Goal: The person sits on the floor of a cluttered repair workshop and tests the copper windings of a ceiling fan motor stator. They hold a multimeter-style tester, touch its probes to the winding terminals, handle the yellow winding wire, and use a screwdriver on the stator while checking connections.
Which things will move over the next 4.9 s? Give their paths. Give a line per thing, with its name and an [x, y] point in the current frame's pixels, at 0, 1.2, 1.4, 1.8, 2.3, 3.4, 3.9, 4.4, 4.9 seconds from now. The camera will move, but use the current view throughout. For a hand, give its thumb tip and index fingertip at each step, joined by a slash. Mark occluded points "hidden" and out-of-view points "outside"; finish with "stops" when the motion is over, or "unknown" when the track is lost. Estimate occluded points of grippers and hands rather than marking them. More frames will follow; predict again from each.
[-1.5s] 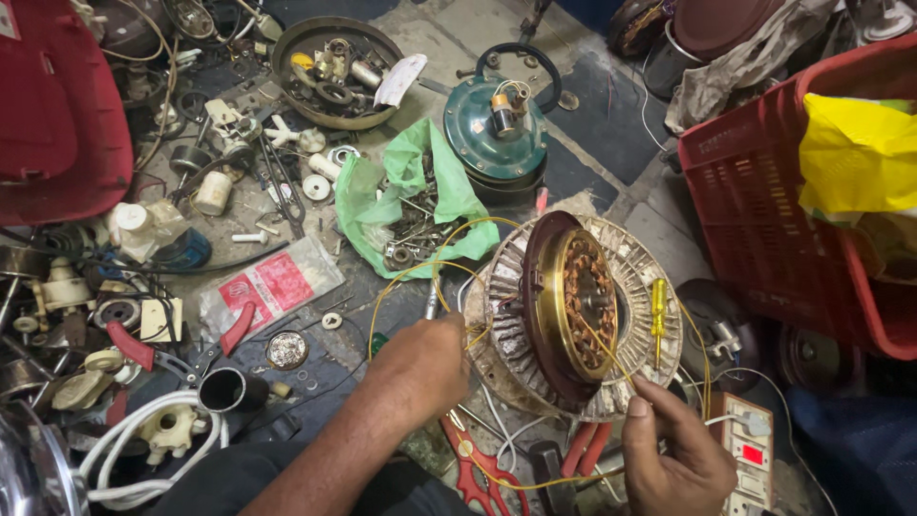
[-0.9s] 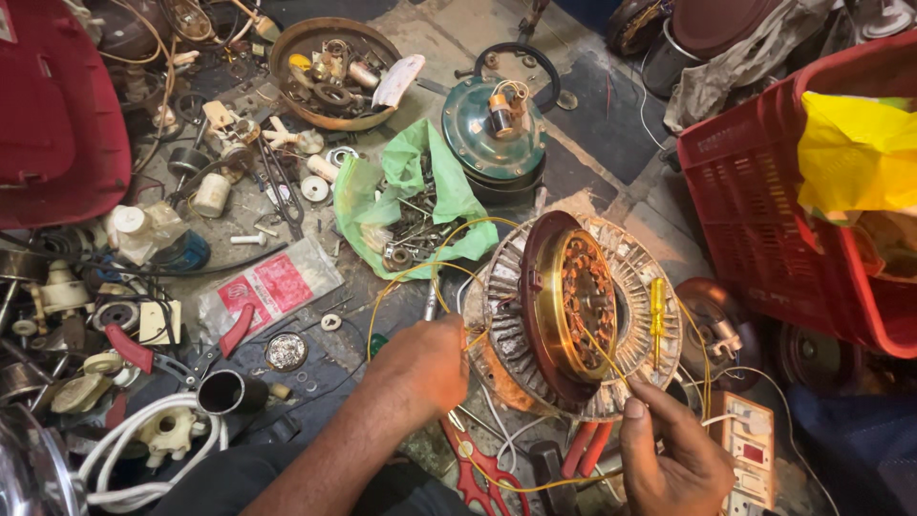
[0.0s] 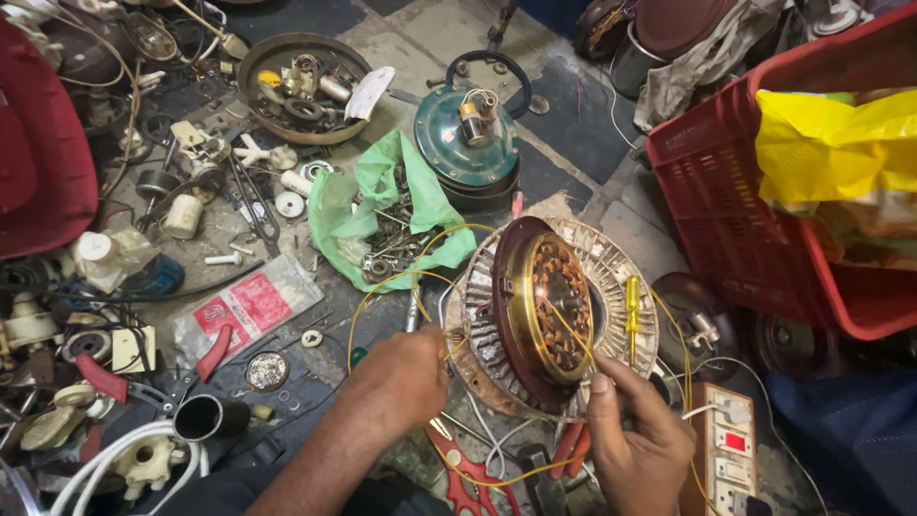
yellow test lead wire: [370, 294] [372, 289] [373, 289] [380, 283] stops
left hand: [432, 370]/[430, 353] [430, 370]/[422, 362] [423, 374]/[414, 364] [408, 375]/[402, 363] stops
right hand: [599, 382]/[606, 355] [591, 386]/[596, 362] [577, 394]/[577, 369] [624, 382]/[629, 357] [606, 367]/[614, 346] [604, 371]/[610, 350] [617, 376]/[621, 359] [607, 374]/[611, 354] [607, 371]/[614, 353]

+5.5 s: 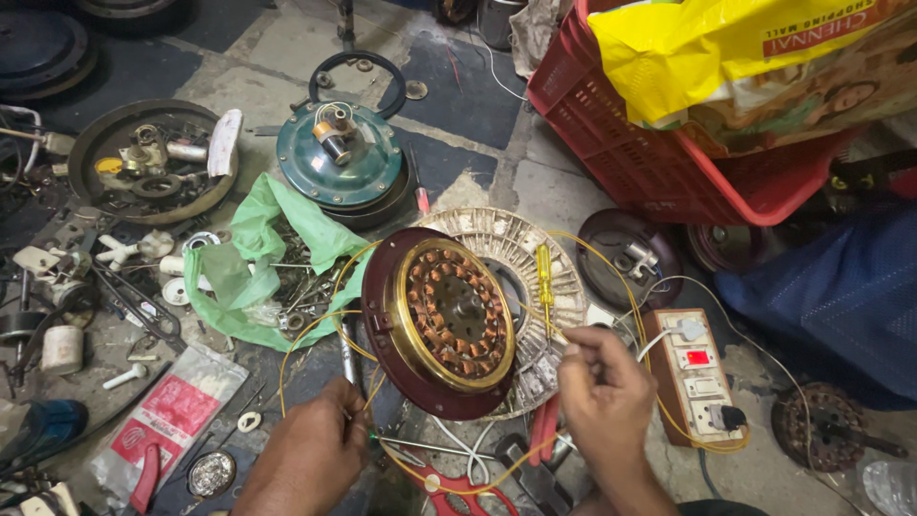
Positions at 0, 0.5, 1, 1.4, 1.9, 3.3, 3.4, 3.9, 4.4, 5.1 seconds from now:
yellow test lead wire: [299, 337] [298, 337] [299, 338] [291, 351] [288, 356] [323, 290] [322, 289] [326, 276] [337, 269] [339, 260]
yellow test lead wire: [521, 460] [522, 465] [524, 467] [538, 458] [580, 426] [555, 412] [553, 411] [566, 415] [570, 420] [582, 433]
left hand: [359, 421]/[353, 411] [359, 423]/[353, 411] [359, 420]/[356, 404] [372, 397]/[363, 387] [375, 389]/[368, 360] [381, 308]/[384, 291] [379, 304]/[382, 291] [370, 295]/[377, 275] [374, 291]/[384, 272] [362, 295]/[371, 277]
right hand: [571, 347]/[567, 330] [565, 348]/[561, 336] [563, 352]/[559, 339] [588, 335]/[584, 321] [611, 307]/[605, 306] [647, 271]/[634, 274] [643, 272]/[631, 274] [632, 275]/[639, 284] [637, 286]/[641, 282] [634, 294]/[633, 302]

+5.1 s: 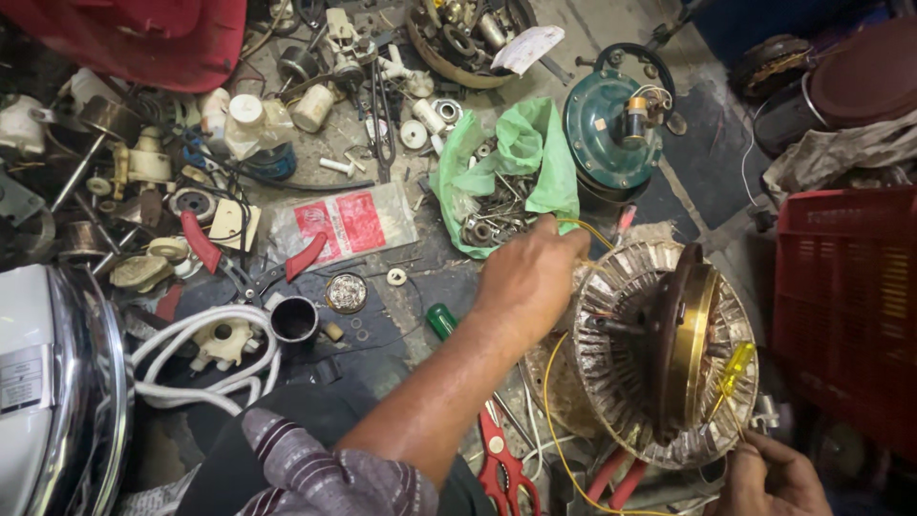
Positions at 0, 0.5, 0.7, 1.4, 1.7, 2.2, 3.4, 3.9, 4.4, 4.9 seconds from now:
yellow test lead wire: [570, 221] [568, 220] [575, 220] [553, 221] [556, 222] [575, 221] [575, 221] [575, 219] [522, 246] [461, 282]
yellow test lead wire: [602, 507] [607, 509] [608, 509] [595, 502] [603, 506] [594, 508] [595, 507] [586, 502] [505, 455] [476, 353]
left hand: [566, 263]/[581, 255] [560, 266]/[577, 258] [556, 272]/[586, 257] [568, 271]/[590, 262] [569, 270]/[588, 263] [552, 276]/[576, 268] [552, 280]/[578, 269] [547, 278]/[571, 269] [484, 298]/[486, 300] [459, 403]/[462, 395]
right hand: [749, 442]/[741, 447] [739, 445]/[736, 447] [740, 444]/[735, 438] [745, 439]/[743, 446] [741, 444]/[738, 443] [735, 453]/[737, 443] [725, 448]/[728, 438] [722, 445]/[725, 432] [593, 481]/[590, 465] [496, 500]/[508, 483]

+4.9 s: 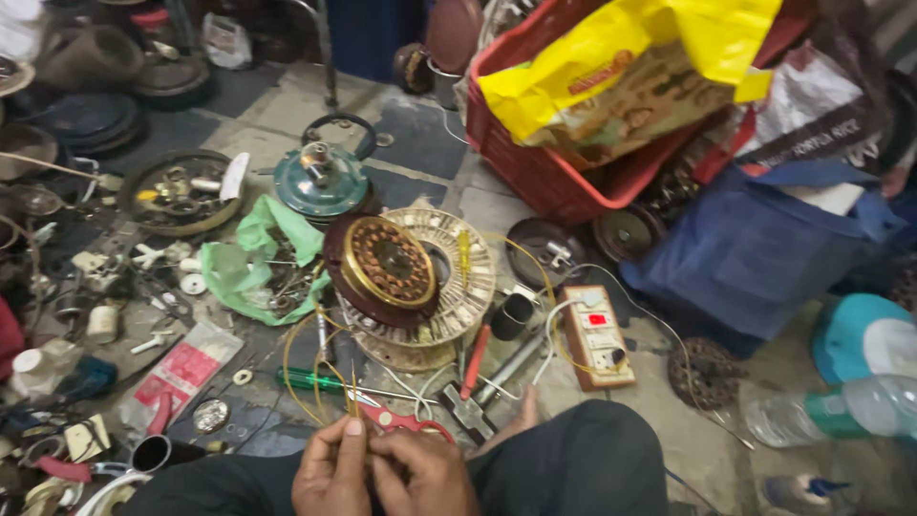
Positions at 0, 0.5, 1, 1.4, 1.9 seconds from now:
yellow test lead wire: [289, 351] [268, 353] [270, 341] [269, 337] [245, 343]
yellow test lead wire: [318, 384] [287, 429] [289, 428] [286, 420] [257, 359]
black electrical plug: [618, 357] [618, 357] [620, 363] [620, 364] [629, 408]
left hand: [355, 427]/[358, 421] [194, 413]/[205, 413] [189, 420]/[198, 422] [190, 416]/[196, 411] [166, 406]/[123, 402]
right hand: [377, 457]/[377, 440] [652, 357]/[664, 331] [610, 376]/[621, 344] [606, 361]/[625, 360] [633, 413]/[652, 404]

